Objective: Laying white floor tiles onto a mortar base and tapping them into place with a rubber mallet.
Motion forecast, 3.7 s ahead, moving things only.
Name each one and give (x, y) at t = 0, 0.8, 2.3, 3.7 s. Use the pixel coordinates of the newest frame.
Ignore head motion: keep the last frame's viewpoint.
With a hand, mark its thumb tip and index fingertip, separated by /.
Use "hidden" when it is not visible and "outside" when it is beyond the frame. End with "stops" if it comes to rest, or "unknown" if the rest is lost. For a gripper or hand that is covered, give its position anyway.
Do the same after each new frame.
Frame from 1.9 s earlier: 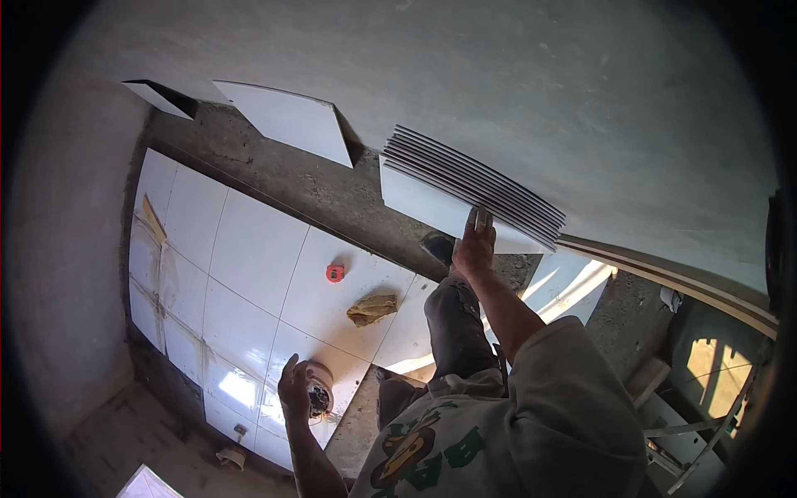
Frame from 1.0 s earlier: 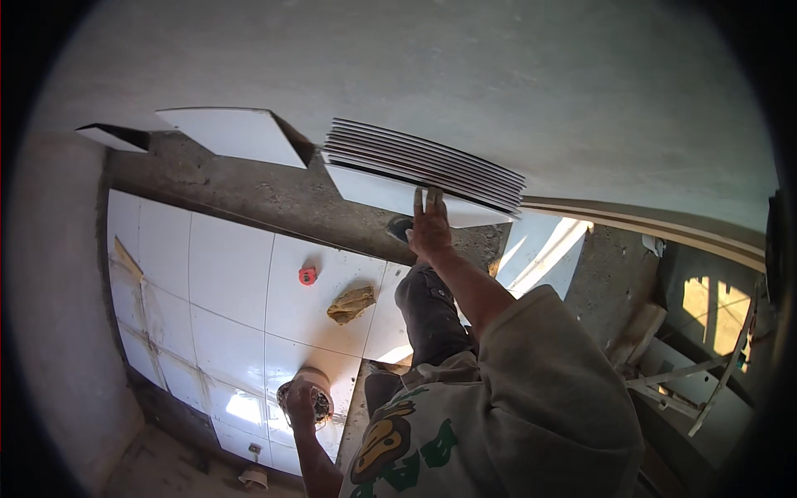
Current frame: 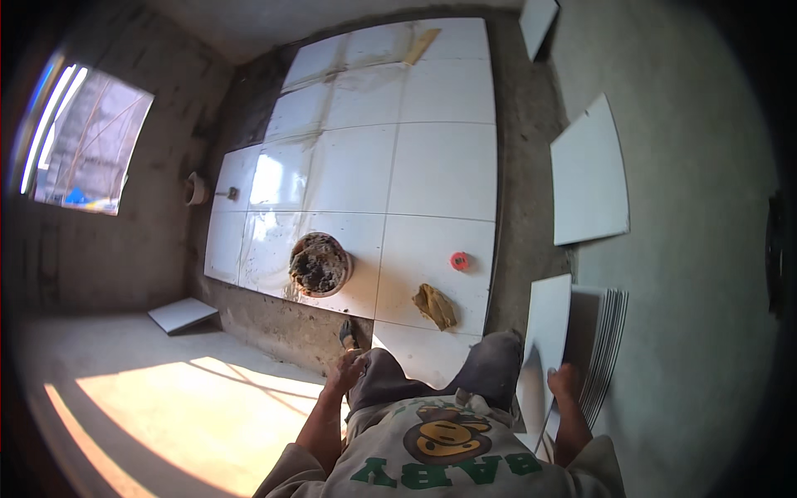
large white floor tile: (543, 355) (192, 278) (148, 257) (142, 183)
left hand: (363, 356)/(362, 352) (256, 314)/(271, 318) (132, 294)/(144, 296) (125, 190)/(131, 195)
right hand: (551, 371)/(557, 375) (165, 323)/(172, 307) (153, 224)/(170, 225) (146, 196)/(162, 199)

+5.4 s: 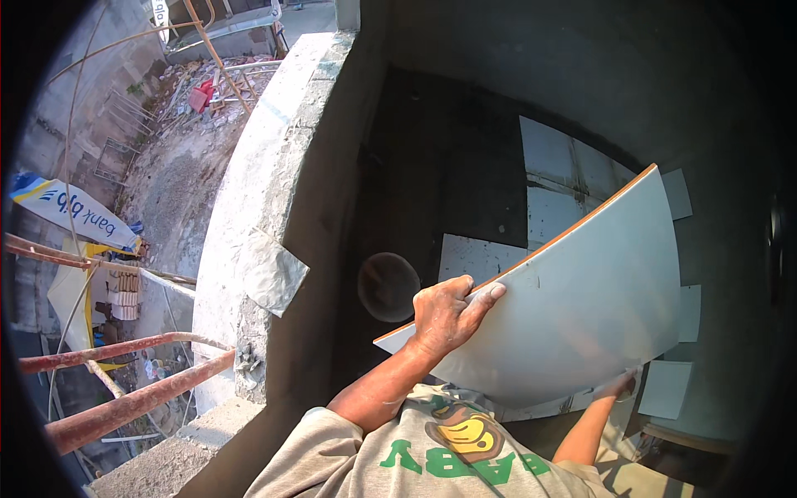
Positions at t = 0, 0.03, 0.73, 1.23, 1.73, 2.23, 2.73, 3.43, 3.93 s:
large white floor tile: (567, 317) (566, 311) (508, 160) (495, 118) (569, 127) (550, 102) (474, 112) (479, 167) (473, 190)
left hand: (501, 286)/(462, 310) (498, 281)/(460, 305) (450, 112)/(434, 132) (442, 63)/(431, 80) (526, 51)/(515, 60) (517, 45)/(512, 54) (494, 70)/(482, 70) (492, 127)/(481, 129) (484, 152)/(479, 157)
right hand: (642, 367)/(633, 357) (634, 366)/(625, 353) (577, 238)/(561, 240) (557, 196)/(548, 208) (588, 228)/(580, 230) (532, 172)/(525, 188) (444, 170)/(433, 174) (455, 215)/(446, 220) (455, 238)/(449, 242)

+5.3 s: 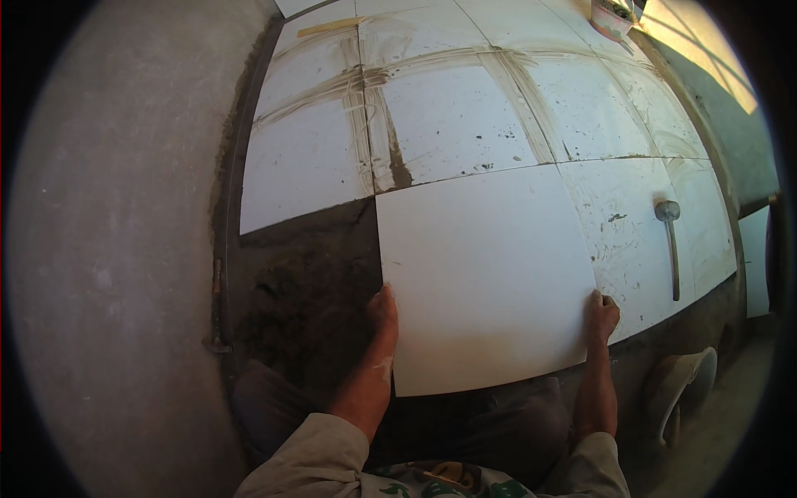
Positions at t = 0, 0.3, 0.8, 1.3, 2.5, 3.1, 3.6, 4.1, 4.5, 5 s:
rubber mallet: (671, 234) (671, 234) (671, 234) (671, 234) (671, 234) (671, 234) (671, 234) (670, 231) (641, 238) (550, 267)
left hand: (383, 284)/(391, 297) (385, 287)/(391, 300) (381, 287)/(385, 304) (380, 288)/(386, 297) (443, 232)/(431, 218) (491, 295)/(478, 237) (500, 298)/(483, 239) (500, 302)/(481, 243) (504, 298)/(485, 239) (478, 300)/(461, 245)
right hand: (598, 292)/(598, 299) (598, 296)/(599, 301) (588, 299)/(592, 302) (583, 300)/(587, 302) (574, 303)/(585, 304) (617, 306)/(621, 304) (663, 286)/(679, 284) (665, 283)/(675, 282) (618, 297)/(614, 309) (542, 316)/(545, 330)

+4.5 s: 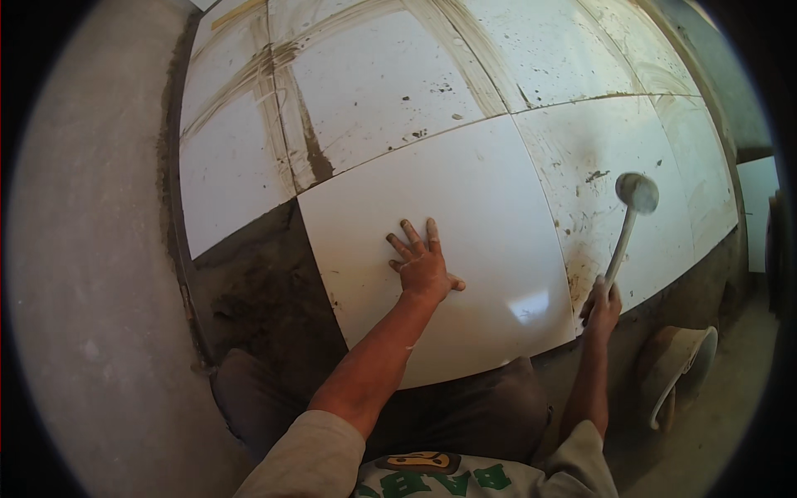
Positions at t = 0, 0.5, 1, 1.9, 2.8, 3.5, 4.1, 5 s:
rubber mallet: (629, 222) (489, 289) (487, 263) (475, 239) (462, 225) (494, 243) (559, 250) (501, 235)
left hand: (463, 287)/(431, 222) (435, 291)/(405, 233) (434, 290)/(401, 230) (436, 292)/(410, 223) (439, 294)/(411, 224) (437, 294)/(410, 223) (436, 292)/(409, 219) (451, 272)/(414, 204)
right hand: (602, 276)/(598, 290) (500, 321)/(508, 331) (494, 304)/(501, 314) (486, 286)/(497, 295) (487, 276)/(501, 287) (503, 282)/(504, 290) (530, 297)/(516, 305) (503, 292)/(502, 302)

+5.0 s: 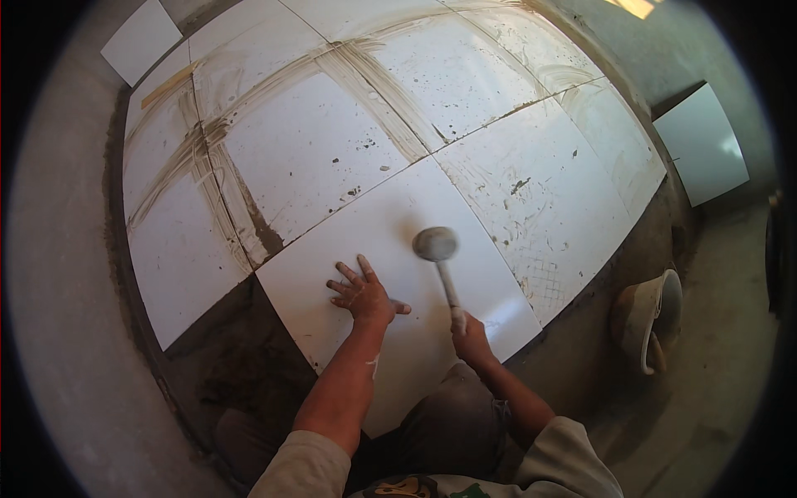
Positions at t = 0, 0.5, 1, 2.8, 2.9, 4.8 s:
rubber mallet: (441, 265) (493, 273) (516, 266) (416, 270) (422, 274) (433, 330)
right hand: (456, 312)/(457, 322) (467, 308)/(464, 314) (477, 309)/(467, 315) (422, 324)/(421, 338) (421, 328)/(421, 341) (417, 363)/(422, 366)

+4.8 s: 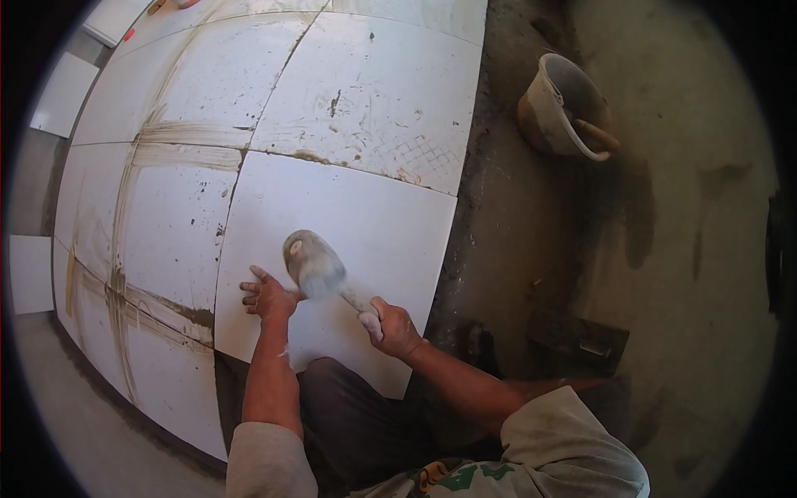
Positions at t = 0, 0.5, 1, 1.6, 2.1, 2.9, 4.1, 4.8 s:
rubber mallet: (334, 281) (332, 301) (302, 323) (346, 282) (395, 282) (359, 257) (316, 313) (313, 225)
left hand: (283, 294)/(230, 270) (277, 288)/(226, 275) (258, 280)/(221, 277) (296, 296)/(232, 273) (298, 293)/(232, 270) (300, 287)/(235, 266) (278, 299)/(224, 273) (284, 292)/(223, 268)
right hand: (342, 321)/(355, 317) (344, 334)/(358, 327) (340, 349)/(352, 340) (354, 320)/(368, 324) (364, 338)/(369, 331) (362, 313)/(374, 313) (349, 351)/(366, 342) (366, 271)/(377, 268)

